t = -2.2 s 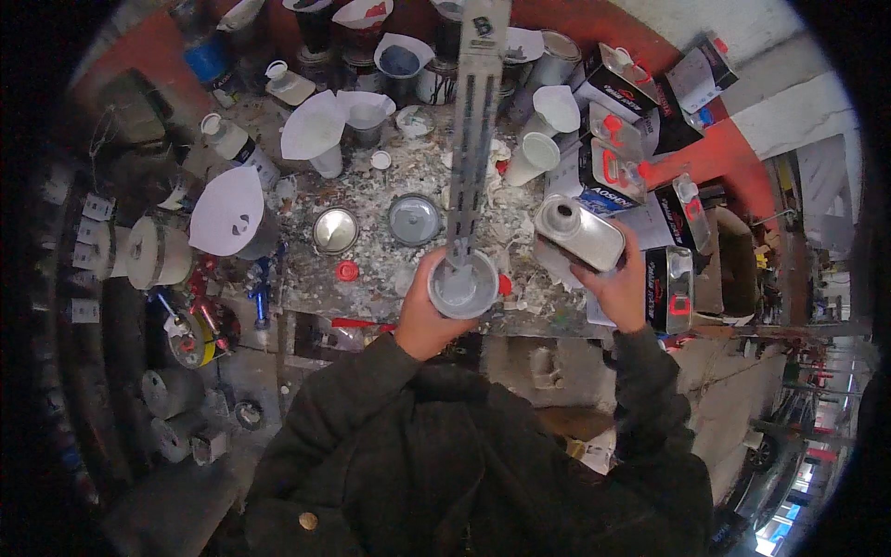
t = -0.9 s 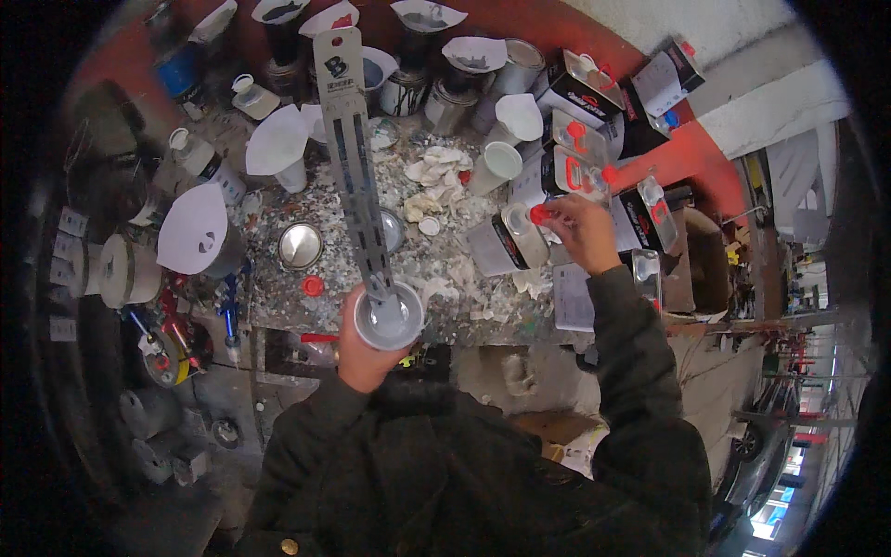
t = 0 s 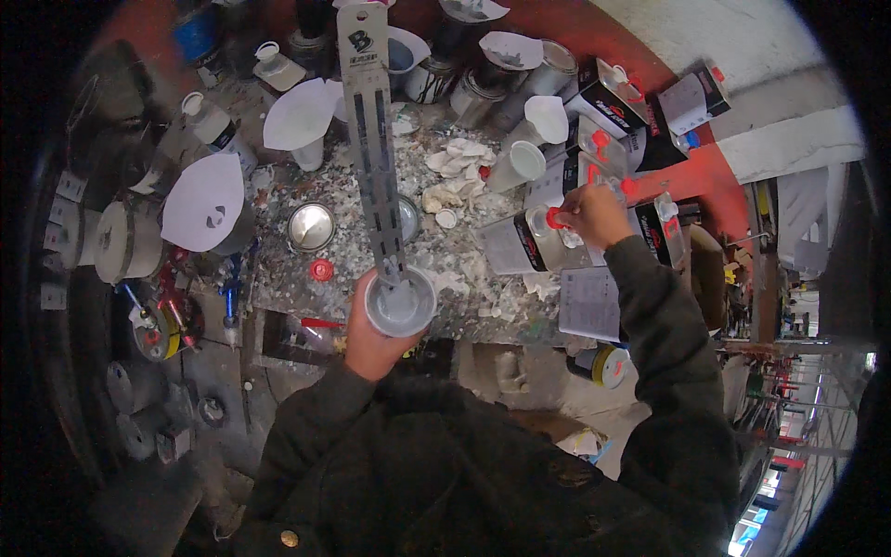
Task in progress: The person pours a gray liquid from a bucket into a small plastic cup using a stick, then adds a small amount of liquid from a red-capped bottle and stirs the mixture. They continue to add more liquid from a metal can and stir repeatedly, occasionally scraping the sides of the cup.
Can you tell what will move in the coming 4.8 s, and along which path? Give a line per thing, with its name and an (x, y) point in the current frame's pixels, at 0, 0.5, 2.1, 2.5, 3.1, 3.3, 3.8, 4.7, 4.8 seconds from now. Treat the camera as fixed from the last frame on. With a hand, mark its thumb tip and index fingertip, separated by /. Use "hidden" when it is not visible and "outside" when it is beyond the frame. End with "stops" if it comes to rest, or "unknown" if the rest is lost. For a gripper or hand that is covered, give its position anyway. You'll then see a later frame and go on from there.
small plastic mixing cup: (400, 302) (407, 327) (113, 499) (78, 462) (106, 471) (121, 460) (186, 466) (423, 349) (431, 345)
slotted metal mixing stick: (376, 153) (402, 156) hidden hidden hidden (80, 444) (114, 422) (561, 422) (558, 412)
left hand: (424, 326)/(384, 265) (423, 356)/(377, 300) (107, 489)/(116, 507) (72, 444)/(81, 470) (101, 457)/(103, 471) (127, 456)/(114, 460) (202, 482)/(169, 441) (433, 368)/(420, 315) (441, 366)/(430, 312)
right hand: (560, 217)/(566, 211) (546, 242)/(561, 208) unknown

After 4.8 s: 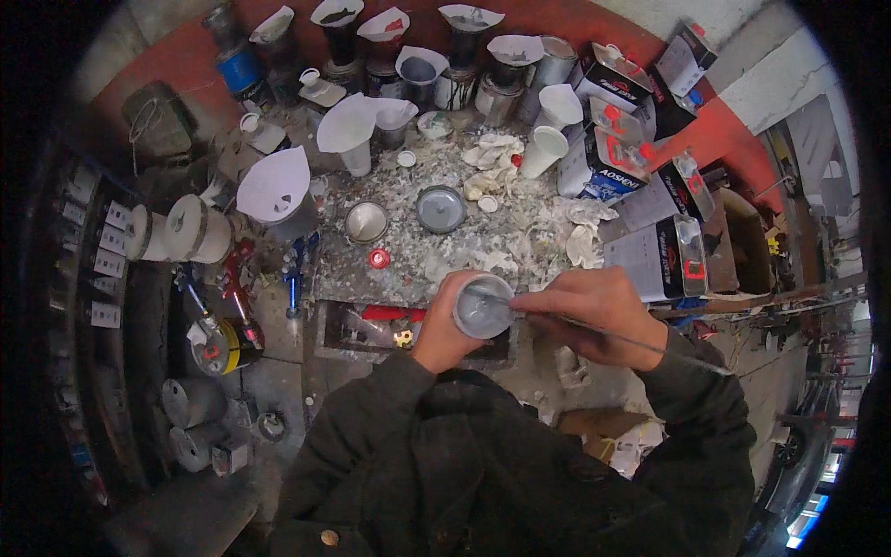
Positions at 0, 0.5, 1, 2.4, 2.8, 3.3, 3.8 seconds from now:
small plastic mixing cup: (483, 308) (492, 279) (498, 262) (504, 266) stops
slotted metal mixing stick: (601, 330) (607, 293) (605, 285) (624, 253) (621, 243) (615, 283) (619, 276)
left hand: (494, 328)/(479, 275) (502, 300)/(489, 251) (509, 285)/(493, 234) (512, 285)/(498, 234) (516, 286)/(503, 235) stops
right hand: (541, 323)/(515, 310) (552, 290)/(536, 272) (552, 276)/(533, 258) (565, 251)/(559, 229) (560, 249)/(551, 227) (554, 275)/(533, 250) (556, 263)/(541, 231)

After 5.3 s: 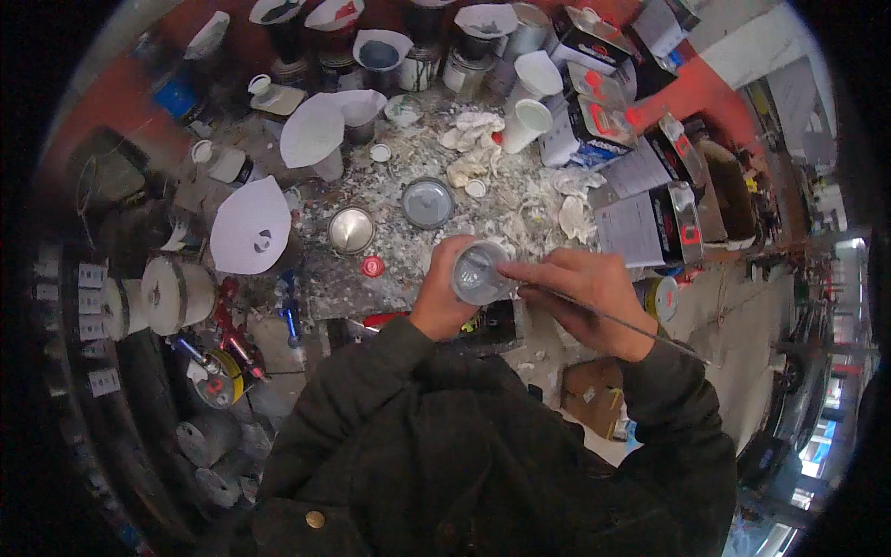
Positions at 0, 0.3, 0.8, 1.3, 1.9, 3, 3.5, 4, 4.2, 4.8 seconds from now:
small plastic mixing cup: (482, 273) (482, 263) (496, 260) (502, 262) (497, 255) (498, 255) (502, 265) (472, 252) (482, 254) (509, 246)
slotted metal mixing stick: (592, 311) (601, 278) (604, 278) (615, 275) (610, 239) (616, 277) (553, 162) (481, 128) (493, 133) (541, 130)
large metal can with red handle: (649, 227) (649, 227) (649, 227) (649, 227) (649, 227) (649, 227) (649, 227) (648, 227) (651, 223) (635, 248)
left hand: (490, 294)/(473, 242) (495, 280)/(473, 232) (510, 277)/(485, 234) (515, 278)/(490, 235) (516, 277)/(491, 229) (519, 276)/(489, 228) (516, 288)/(499, 234) (496, 271)/(464, 218) (505, 276)/(476, 224) (528, 271)/(495, 215)
right hand: (533, 298)/(507, 268) (535, 275)/(516, 247) (553, 273)/(537, 248) (556, 271)/(544, 243) (557, 251)/(550, 234) (561, 267)/(552, 243) (608, 238)/(618, 216) (639, 251)/(682, 255) (644, 244)/(687, 245) (643, 292)/(690, 230)

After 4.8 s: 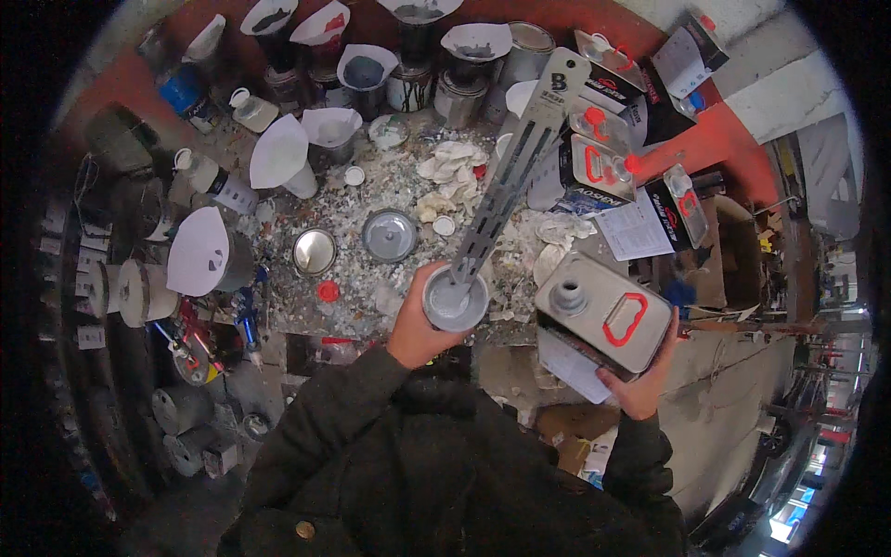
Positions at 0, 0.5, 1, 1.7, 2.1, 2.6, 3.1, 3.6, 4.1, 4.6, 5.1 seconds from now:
small plastic mixing cup: (455, 299) (469, 300) (470, 302) (475, 302) (476, 300) (476, 300) (477, 302) (480, 303) (479, 303) (436, 296) (426, 299)
slotted metal mixing stick: (512, 174) (527, 170) (537, 184) (546, 187) (546, 186) (545, 185) (546, 186) (548, 188) (544, 184) (470, 163) (454, 167)
large metal can with red handle: (599, 323) (537, 352) (519, 353) (506, 348) (496, 344) (492, 344) (487, 343) (485, 345) (477, 345) (578, 333) (640, 281)
left hand: (472, 329)/(446, 263) (480, 327)/(453, 264) (479, 328)/(457, 271) (485, 325)/(462, 269) (488, 326)/(464, 269) (484, 324)/(463, 268) (486, 325)/(464, 269) (487, 328)/(466, 271) (484, 327)/(464, 267) (446, 321)/(422, 265) (438, 326)/(409, 267)
right hand: (600, 371)/(674, 307) (560, 406)/(625, 316) (563, 403)/(621, 308) (571, 401)/(623, 300) (572, 400)/(623, 298) (581, 401)/(628, 295) (578, 402)/(627, 297) (579, 403)/(626, 298) (581, 403)/(628, 300) (608, 353)/(676, 307) (644, 301)/(695, 313)

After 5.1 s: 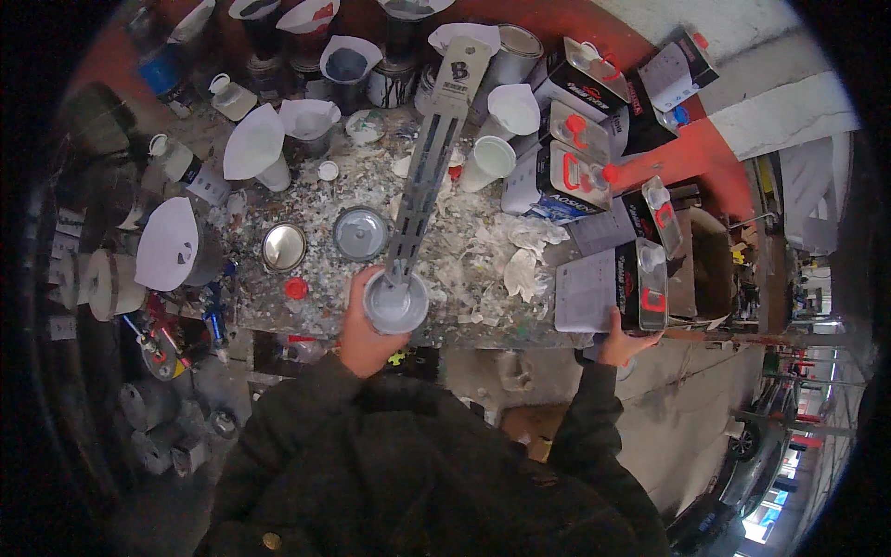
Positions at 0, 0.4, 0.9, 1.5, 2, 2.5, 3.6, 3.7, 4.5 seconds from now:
small plastic mixing cup: (395, 301) (423, 308) (436, 320) (423, 299) (424, 296) (430, 301) (409, 287) (409, 287) (411, 294)
slotted metal mixing stick: (429, 167) (484, 177) (564, 250) (530, 343) (533, 315) (541, 274) (540, 281) (541, 282) (528, 326)
large metal can with red handle: (613, 290) (586, 302) stops
left hand: (407, 328)/(379, 267) (429, 339)/(415, 273) (435, 350)/(433, 285) (430, 330)/(419, 267) (436, 320)/(412, 266) (439, 323)/(419, 268) (431, 309)/(403, 257) (430, 309)/(402, 257) (420, 322)/(408, 259)
right hand: (614, 307)/(665, 321) (649, 313)/(691, 309) (470, 302)/(464, 281) (459, 331)/(434, 307) (456, 312)/(452, 290) (467, 282)/(465, 267) (463, 276)/(474, 267) (466, 272)/(479, 264) (450, 313)/(424, 292)

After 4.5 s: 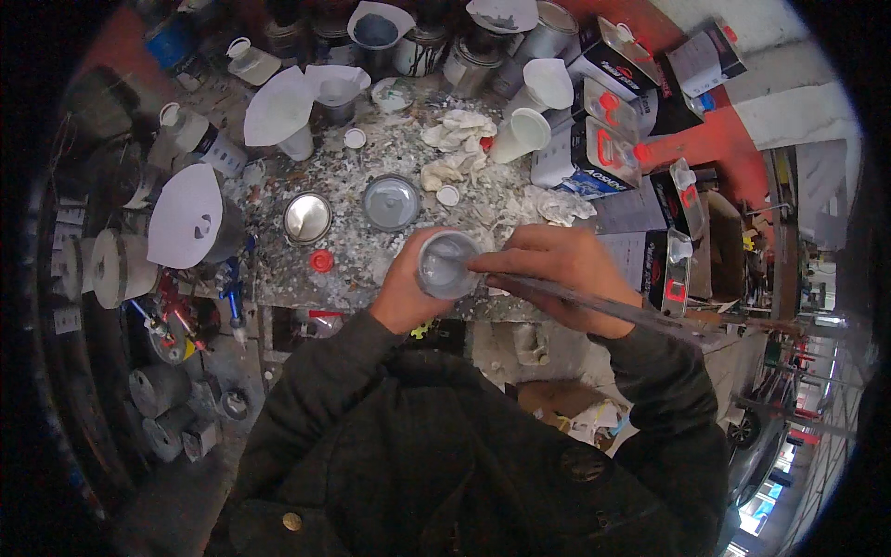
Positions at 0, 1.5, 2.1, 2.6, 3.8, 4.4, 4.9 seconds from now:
slotted metal mixing stick: (585, 299) (594, 275) (579, 291) (566, 306) (589, 262) (565, 338) (575, 332)
left hand: (459, 294)/(447, 229) (467, 290)/(453, 231) (464, 279)/(443, 228) (472, 281)/(451, 228) (470, 288)/(458, 228) (462, 299)/(449, 239) (454, 308)/(439, 247)
right hand: (505, 285)/(480, 263) (518, 291)/(496, 264) (508, 285)/(500, 265) (514, 300)/(491, 279) (519, 262)/(508, 245) (506, 321)/(480, 305) (508, 324)/(483, 306)

